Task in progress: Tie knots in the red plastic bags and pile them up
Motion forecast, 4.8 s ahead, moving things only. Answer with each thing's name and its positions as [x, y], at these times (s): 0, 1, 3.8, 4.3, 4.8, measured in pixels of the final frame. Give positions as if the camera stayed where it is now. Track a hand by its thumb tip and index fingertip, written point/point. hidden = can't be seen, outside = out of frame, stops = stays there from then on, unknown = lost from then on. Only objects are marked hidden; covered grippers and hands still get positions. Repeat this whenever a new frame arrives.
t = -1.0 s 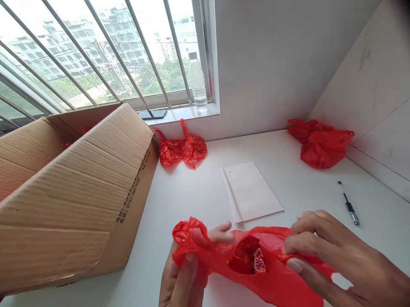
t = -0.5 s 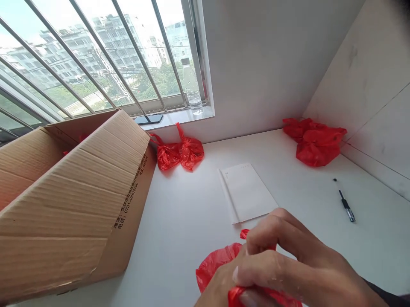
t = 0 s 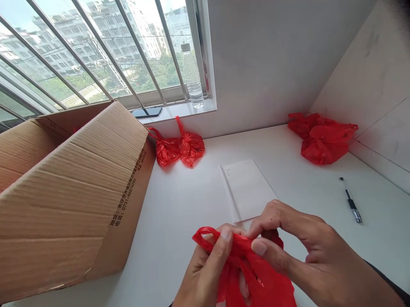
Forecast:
red plastic bag: [251, 271] [247, 267] [212, 132] [213, 141] [213, 141]
red plastic bag: [324, 146] [324, 146] [324, 146] [324, 147] [248, 217]
left hand: [229, 224]/[244, 231] [223, 242]/[231, 218] [216, 141]/[213, 129] [210, 195]/[207, 185] [229, 239]/[224, 214]
right hand: [256, 243]/[251, 246] [237, 228]/[233, 232] [290, 184]/[287, 177] [324, 147]/[323, 140] [273, 223]/[269, 228]

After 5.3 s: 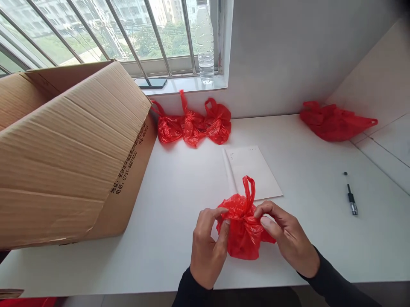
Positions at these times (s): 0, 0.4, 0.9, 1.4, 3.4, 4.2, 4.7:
red plastic bag: [243, 227] [242, 226] [242, 224] [241, 221] [232, 228] [236, 220] [242, 219]
left hand: [227, 221]/[230, 215] [228, 226]/[235, 206] [224, 229]/[227, 204] [214, 215]/[218, 211] [207, 207]/[201, 209] [216, 215]/[207, 221] [224, 218]/[215, 220]
right hand: [261, 218]/[256, 222] [248, 221]/[242, 223] [279, 195]/[275, 193] [260, 212]/[257, 196] [280, 219]/[274, 204] [264, 238]/[249, 239] unknown

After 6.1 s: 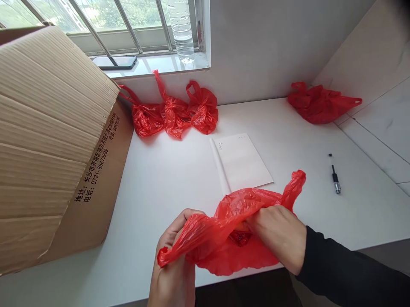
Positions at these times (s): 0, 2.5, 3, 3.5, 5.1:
red plastic bag: [234, 232] [236, 234] [238, 227] [238, 226] [243, 238]
left hand: [194, 224]/[208, 237] [209, 218]/[215, 222] [211, 216]/[217, 222] [208, 215]/[213, 216] [149, 228]/[175, 245]
right hand: [270, 225]/[260, 237] [259, 232]/[246, 231] [254, 213]/[254, 218] [242, 210]/[245, 217] unknown

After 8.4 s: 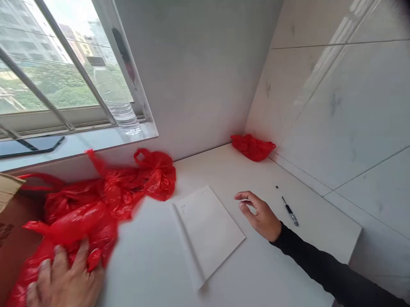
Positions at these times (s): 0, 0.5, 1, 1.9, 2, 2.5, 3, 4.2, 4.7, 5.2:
red plastic bag: [258, 149] [258, 148] [244, 195] outside outside outside outside outside outside outside
right hand: [244, 202]/[238, 199] [262, 141]/[265, 139] [265, 184]/[259, 182] outside outside [245, 289]/[240, 266] outside/[238, 304] [272, 305]/outside outside unknown

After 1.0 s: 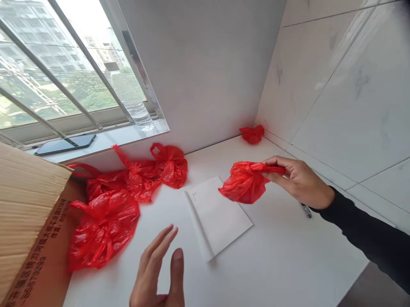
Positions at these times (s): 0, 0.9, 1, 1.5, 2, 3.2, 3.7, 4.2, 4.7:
red plastic bag: [244, 182] outside outside outside outside outside outside outside outside
left hand: [178, 253]/[176, 231] outside outside outside outside outside outside outside outside
right hand: [263, 172]/[258, 170] outside outside [237, 258]/[234, 241] [237, 283]/[233, 270] [262, 274]/[264, 284] outside unknown

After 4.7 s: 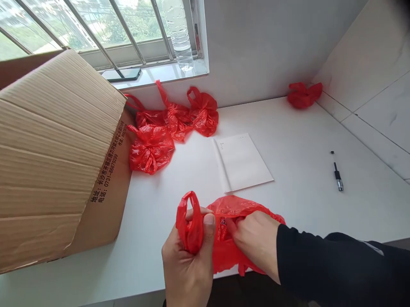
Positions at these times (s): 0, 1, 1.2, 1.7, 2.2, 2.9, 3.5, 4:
red plastic bag: [234, 232] [227, 227] [233, 231] [231, 252] [236, 233] [220, 232] [226, 233] [226, 222]
right hand: [248, 247]/[246, 247] [287, 284]/[271, 266] [276, 299]/[256, 275] [259, 221]/[256, 238] [221, 217]/[221, 202] [227, 211]/[211, 185] [228, 192]/[227, 205] [254, 209]/[258, 215]

